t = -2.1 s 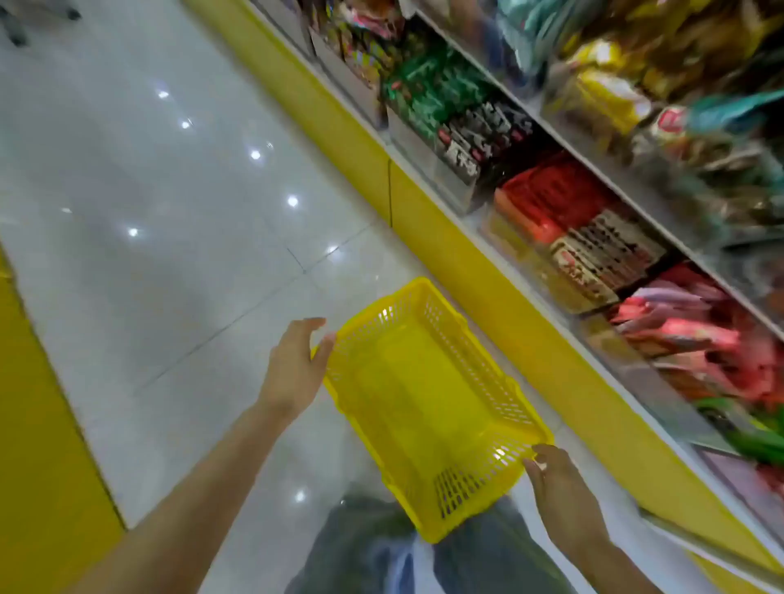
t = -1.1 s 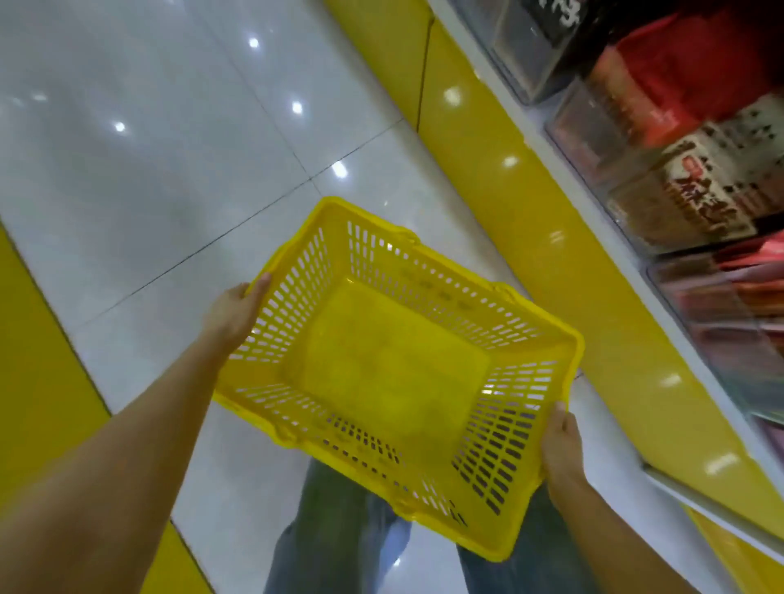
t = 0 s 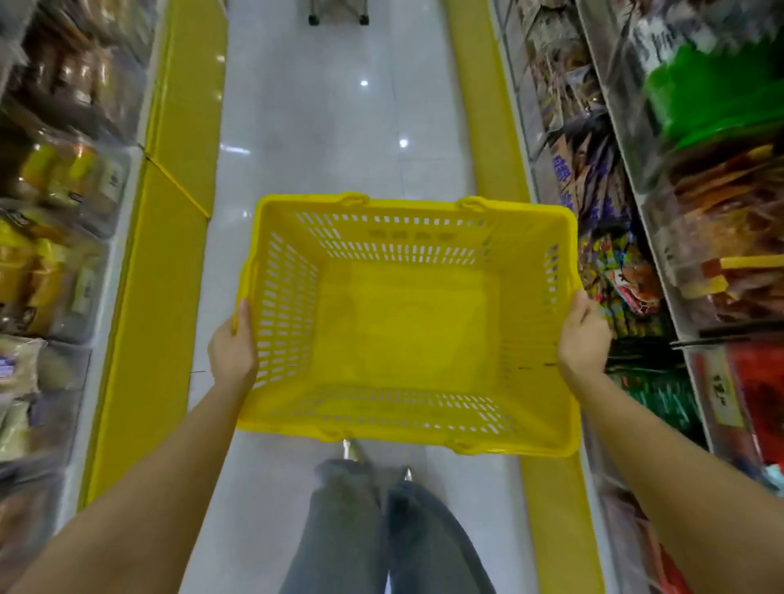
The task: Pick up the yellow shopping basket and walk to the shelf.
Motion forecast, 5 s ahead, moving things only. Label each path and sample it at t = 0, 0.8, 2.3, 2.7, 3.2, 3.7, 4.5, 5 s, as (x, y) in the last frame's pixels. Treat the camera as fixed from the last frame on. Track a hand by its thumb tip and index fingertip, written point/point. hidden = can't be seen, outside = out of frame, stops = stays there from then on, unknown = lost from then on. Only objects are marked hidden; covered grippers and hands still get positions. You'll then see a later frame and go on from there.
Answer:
yellow shopping basket: (408, 325) (378, 14) outside outside outside outside outside outside
left hand: (238, 301)/(253, 332) (248, 24)/(262, 63) outside outside outside outside outside outside
right hand: (586, 290)/(568, 312) outside/(499, 23) outside outside outside outside outside outside

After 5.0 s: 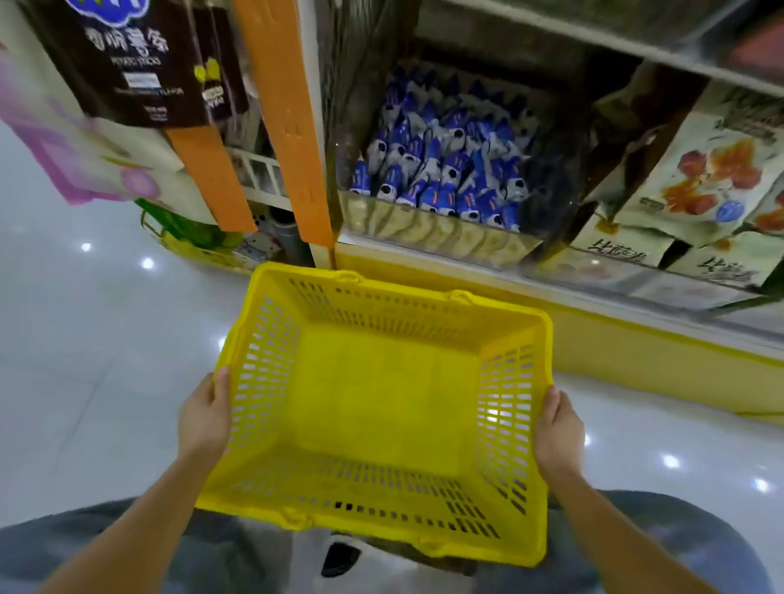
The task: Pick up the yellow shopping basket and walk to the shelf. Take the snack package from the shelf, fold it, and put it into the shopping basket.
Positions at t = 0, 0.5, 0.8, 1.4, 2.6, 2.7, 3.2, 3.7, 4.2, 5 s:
yellow shopping basket: (382, 408) (383, 421) (383, 439) (375, 429) stops
blue and white cookie packet: (359, 196) (359, 196) (359, 196) hidden (385, 331) (383, 336) (386, 354) (402, 303) (380, 363) (376, 307)
left hand: (221, 369)/(233, 389) (250, 374)/(254, 392) (257, 373)/(247, 379) (368, 222)/(374, 173) (389, 335)/(392, 314) (387, 344)/(387, 315) (377, 328)/(371, 347) (382, 338)/(381, 323) (381, 338)/(379, 352) (366, 315)/(389, 318)
right hand: (554, 388)/(540, 406) (529, 392)/(519, 403) (518, 394)/(530, 404) (430, 170)/(427, 141) (403, 313)/(395, 321) (397, 318)/(385, 327) (377, 332)/(378, 338) (427, 300)/(422, 303) (381, 345)/(380, 352) (375, 360)/(372, 349)

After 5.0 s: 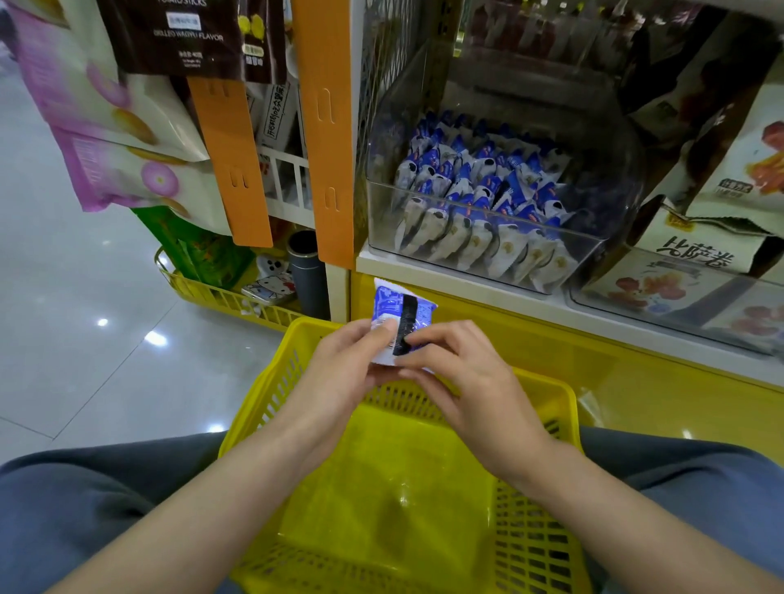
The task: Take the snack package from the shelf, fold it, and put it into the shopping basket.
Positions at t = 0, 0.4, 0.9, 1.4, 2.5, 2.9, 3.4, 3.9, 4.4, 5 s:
blue and white cookie packet: (401, 322) (414, 323) (425, 335) (425, 349) (418, 357) (408, 373) (394, 295) (361, 262) (357, 253) (364, 234)
blue and white cookie packet: (412, 212) (412, 212) (412, 212) (412, 212) (412, 212) (412, 212) (412, 212) (415, 200) (416, 178) (407, 285)
left hand: (392, 314)/(419, 324) (398, 322)/(408, 311) (408, 342)/(403, 325) (410, 339)/(409, 317) (407, 328)/(421, 334) (398, 329)/(421, 340) (395, 299)/(388, 280) (366, 265)/(359, 249) (363, 258)/(358, 243) (358, 238)/(386, 226)
right hand: (403, 368)/(397, 360) (433, 322)/(404, 322) (416, 346)/(415, 326) (402, 364)/(421, 350) (389, 378)/(436, 314) (420, 339)/(425, 343) (455, 221)/(446, 204) (397, 178)/(427, 186) (420, 168)/(421, 148) (415, 253)/(415, 219)

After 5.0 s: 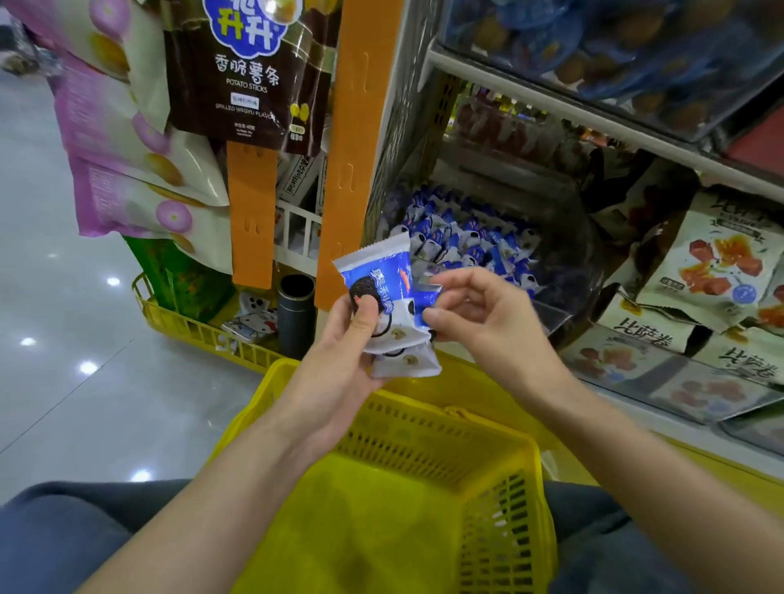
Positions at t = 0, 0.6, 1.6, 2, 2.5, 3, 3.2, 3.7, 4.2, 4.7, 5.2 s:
blue and white cookie packet: (381, 294) (404, 332) (391, 264) stops
blue and white cookie packet: (410, 340) (397, 386) (373, 318) (385, 341) (408, 423) (418, 387) (408, 367) (410, 416) (429, 368) (396, 365) (420, 382)
left hand: (376, 297)/(395, 286) (426, 352)/(415, 334) (371, 299)/(369, 289) (383, 319)/(378, 311) (409, 367)/(413, 385) (424, 394)/(415, 369) (392, 362)/(392, 349) (412, 378)/(421, 382) (389, 353)/(393, 369) (391, 355)/(400, 347) (421, 390)/(419, 364)
right hand: (421, 314)/(424, 285) (414, 308)/(415, 321) (379, 246)/(397, 259) (421, 264)/(420, 250) (407, 377)/(410, 381) (442, 354)/(445, 360) (433, 377)/(444, 364) (409, 376)/(415, 376) (438, 348)/(436, 347) (425, 359)/(425, 344) (421, 373)/(407, 372)

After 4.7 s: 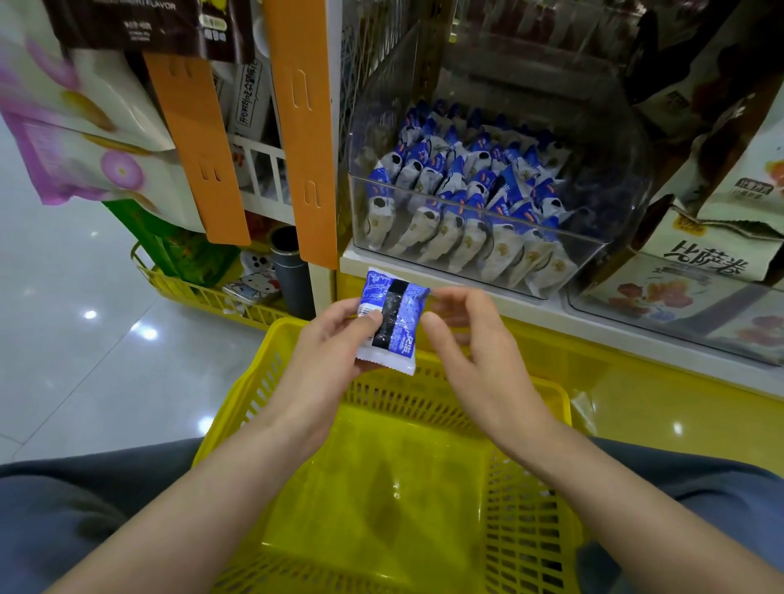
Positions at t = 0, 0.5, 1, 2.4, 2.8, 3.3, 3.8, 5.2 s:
blue and white cookie packet: (391, 321) (419, 338) (414, 348) (415, 347) (397, 344) (380, 286) (363, 261) (373, 302)
blue and white cookie packet: (423, 222) (423, 222) (423, 222) (423, 222) (423, 222) (423, 222) (436, 223) (377, 351)
left hand: (378, 312)/(391, 301) (417, 349)/(413, 320) (397, 340)/(399, 319) (403, 308)/(419, 320) (379, 291)/(399, 313) (373, 273)/(390, 279) (353, 247)/(368, 246) (343, 259)/(400, 278)
right hand: (416, 314)/(417, 296) (415, 330)/(400, 329) (396, 347)/(404, 343) (380, 368)/(414, 301) (390, 340)/(392, 327) (447, 214)/(436, 195) (445, 195)/(440, 193) (369, 261)/(379, 281)

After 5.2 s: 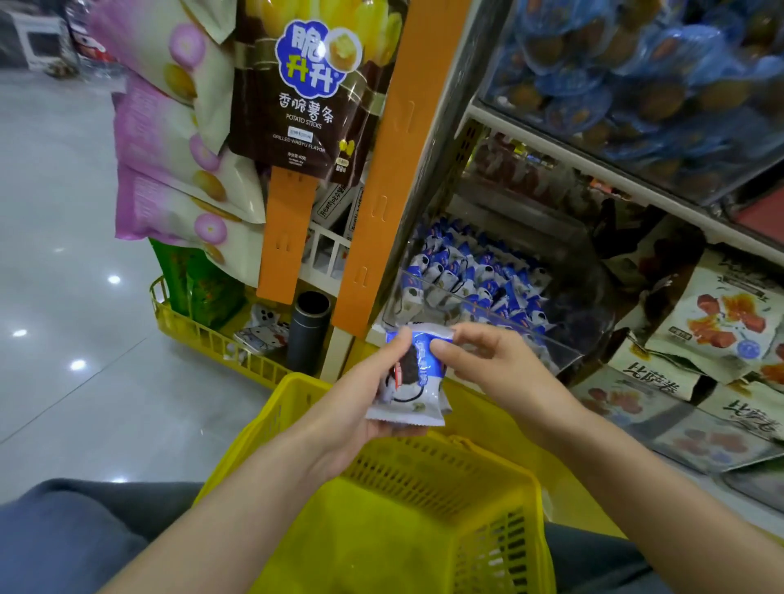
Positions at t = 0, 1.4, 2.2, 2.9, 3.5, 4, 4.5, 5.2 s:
blue and white cookie packet: (414, 371) (431, 294) (439, 308) stops
blue and white cookie packet: (404, 413) (397, 364) (407, 442) (424, 393) (420, 430) (411, 446) (435, 400) (429, 392)
left hand: (416, 337)/(441, 356) (397, 341)/(402, 342) (424, 391)/(421, 413) (426, 381)/(414, 367) (423, 387)/(436, 393) (435, 397)/(437, 411) (403, 370)/(419, 399) (429, 403)/(426, 362)
right hand: (427, 340)/(433, 357) (427, 259)/(437, 260) (426, 403)/(431, 415) (450, 404)/(454, 393) (430, 414)/(438, 394) (436, 411)/(440, 418) (451, 398)/(449, 395) (440, 400)/(430, 397)

